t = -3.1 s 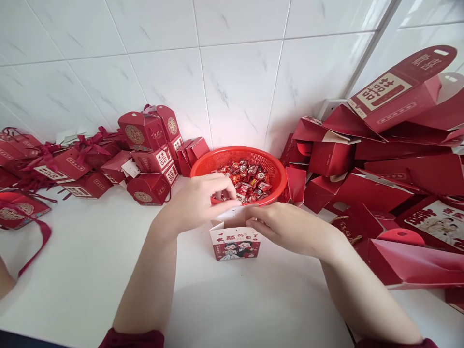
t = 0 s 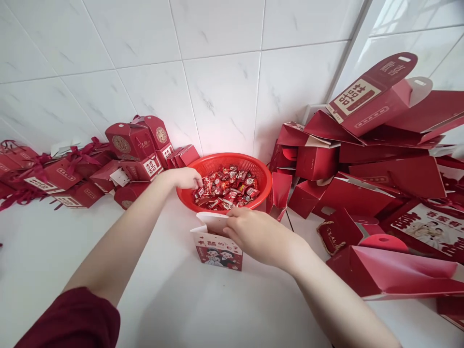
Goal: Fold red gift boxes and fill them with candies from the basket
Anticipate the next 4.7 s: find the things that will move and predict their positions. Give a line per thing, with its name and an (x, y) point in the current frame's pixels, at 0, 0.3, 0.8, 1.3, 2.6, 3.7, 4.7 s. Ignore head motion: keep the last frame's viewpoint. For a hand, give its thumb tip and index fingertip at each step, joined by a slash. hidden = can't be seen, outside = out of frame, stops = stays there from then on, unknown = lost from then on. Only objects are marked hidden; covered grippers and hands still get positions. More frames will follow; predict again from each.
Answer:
gift box with cartoon couple: (219, 246) (220, 243) (214, 244) (211, 244) (211, 244) (211, 244) (209, 249)
dark red patterned candy packet: hidden (209, 192) (218, 191) (221, 189) (212, 202) (218, 198) (222, 203)
right hand: (229, 229)/(235, 239) (230, 229)/(234, 238) (214, 220)/(220, 227) (227, 196)/(234, 198) (218, 201)/(220, 209) (222, 192)/(225, 214) (225, 198)/(230, 191)

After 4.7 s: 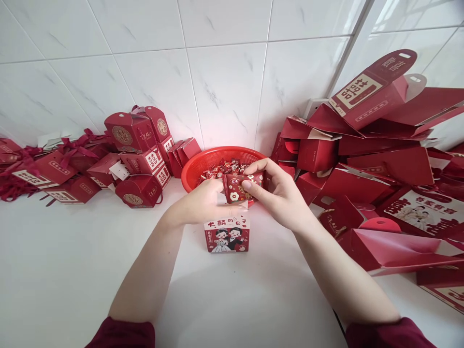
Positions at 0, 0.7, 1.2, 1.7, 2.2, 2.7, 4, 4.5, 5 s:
gift box with cartoon couple: (227, 232) (231, 254) (226, 246) (229, 249) (232, 228) stops
dark red patterned candy packet: (241, 187) (221, 225) (223, 230) hidden hidden hidden hidden hidden hidden
red candy with yellow lettering: hidden hidden hidden hidden hidden hidden (251, 174) (248, 204) (251, 224)
left hand: (247, 206)/(250, 200) (228, 253)/(234, 231) (215, 239)/(233, 222) (221, 240)/(236, 225) (232, 195)/(243, 195) (244, 173)/(247, 173) (251, 184)/(249, 183) (265, 213)/(252, 214) (255, 211)/(247, 238)
right hand: (245, 181)/(248, 175) (233, 229)/(240, 225) (249, 225)/(224, 236) (237, 247)/(233, 249) (246, 227)/(226, 221) (331, 190)/(317, 185) (318, 196)/(308, 198) (256, 229)/(258, 228) (247, 241)/(247, 251)

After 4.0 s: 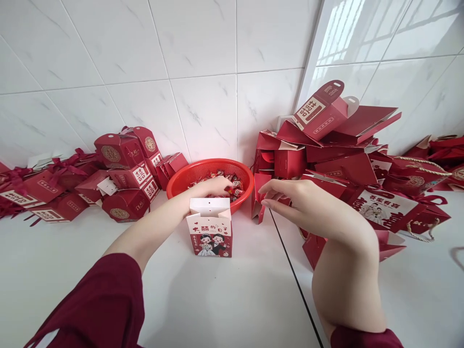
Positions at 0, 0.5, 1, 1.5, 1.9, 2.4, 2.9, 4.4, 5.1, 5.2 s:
red candy with yellow lettering: (232, 185) (212, 211) (211, 227) (214, 242) (208, 210) (206, 210) (206, 225) (206, 241) (195, 223) (194, 224)
left hand: (232, 194)/(231, 193) (223, 217)/(216, 219) (211, 215)/(208, 239) (216, 239)/(210, 242) (206, 208)/(206, 214) (199, 212)/(205, 223) (198, 220)/(205, 235) (203, 249)/(184, 254) (192, 223)/(185, 238) (190, 224)/(183, 239)
right hand: (268, 200)/(263, 203) (216, 232)/(223, 231) (205, 241)/(210, 251) (213, 237)/(233, 246) (214, 213)/(223, 230) (211, 212)/(223, 221) (213, 228)/(224, 237) (210, 244)/(221, 253) (199, 226)/(209, 239) (198, 227)/(207, 238)

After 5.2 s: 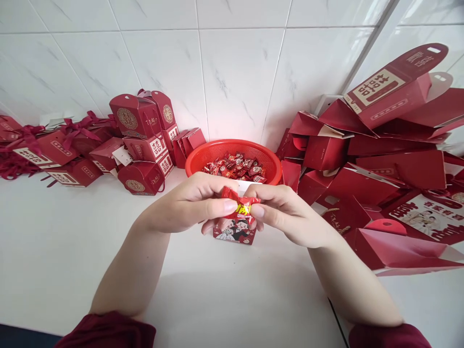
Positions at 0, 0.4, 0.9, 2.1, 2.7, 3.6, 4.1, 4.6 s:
gift box with cartoon couple: (235, 223) (235, 223) (235, 223) (235, 223) (235, 223) (236, 217) (239, 215) hidden
red candy with yellow lettering: (243, 206) (247, 211) (252, 212) (238, 167) (244, 176) hidden hidden hidden
left hand: (240, 206)/(229, 222) (240, 213)/(232, 222) (244, 217)/(234, 225) (248, 177)/(239, 183) (236, 175)/(235, 180) (233, 201)/(229, 203) (232, 193)/(231, 192) unknown
right hand: (250, 211)/(256, 225) (255, 218)/(262, 240) (257, 216)/(257, 235) (241, 186)/(249, 196) (254, 171)/(257, 179) (264, 221)/(258, 227) unknown

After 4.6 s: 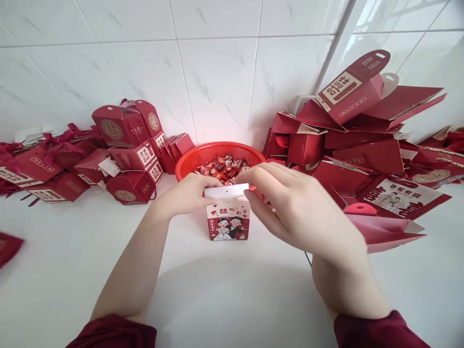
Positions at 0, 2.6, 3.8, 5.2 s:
red gift box with gold floral print: (276, 162) (273, 181) (246, 241) (239, 231)
right hand: (246, 197)/(232, 187) (287, 178)/(285, 180) (247, 200)/(242, 204) (238, 227)/(236, 226)

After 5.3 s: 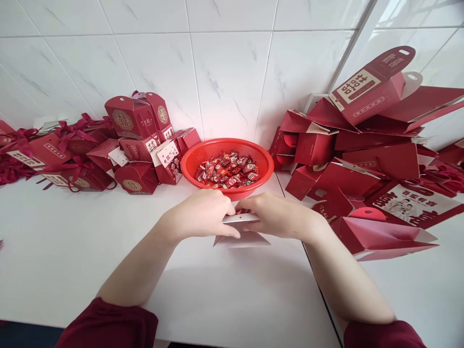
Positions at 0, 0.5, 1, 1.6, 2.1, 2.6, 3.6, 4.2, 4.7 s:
red gift box with gold floral print: (241, 230) (235, 216) (230, 218) (230, 220) (230, 217) (228, 216) (222, 221) (226, 217) (226, 217)
red candy with white emblem: hidden hidden hidden hidden hidden hidden (239, 164) (226, 184) (230, 174)
left hand: (239, 233)/(217, 228) (211, 212)/(219, 212) (219, 215)/(222, 209) (226, 216)/(235, 215) (220, 206)/(232, 202) (221, 201)/(230, 206) (217, 212)/(232, 205) (228, 174)/(223, 173) (225, 179)/(222, 184)
right hand: (245, 225)/(237, 220) (255, 205)/(235, 193) (248, 202)/(236, 207) (249, 207)/(246, 216) (246, 200)/(259, 209) (251, 161)/(246, 165) (236, 169)/(238, 166) (225, 189)/(224, 185) (236, 175)/(235, 175)

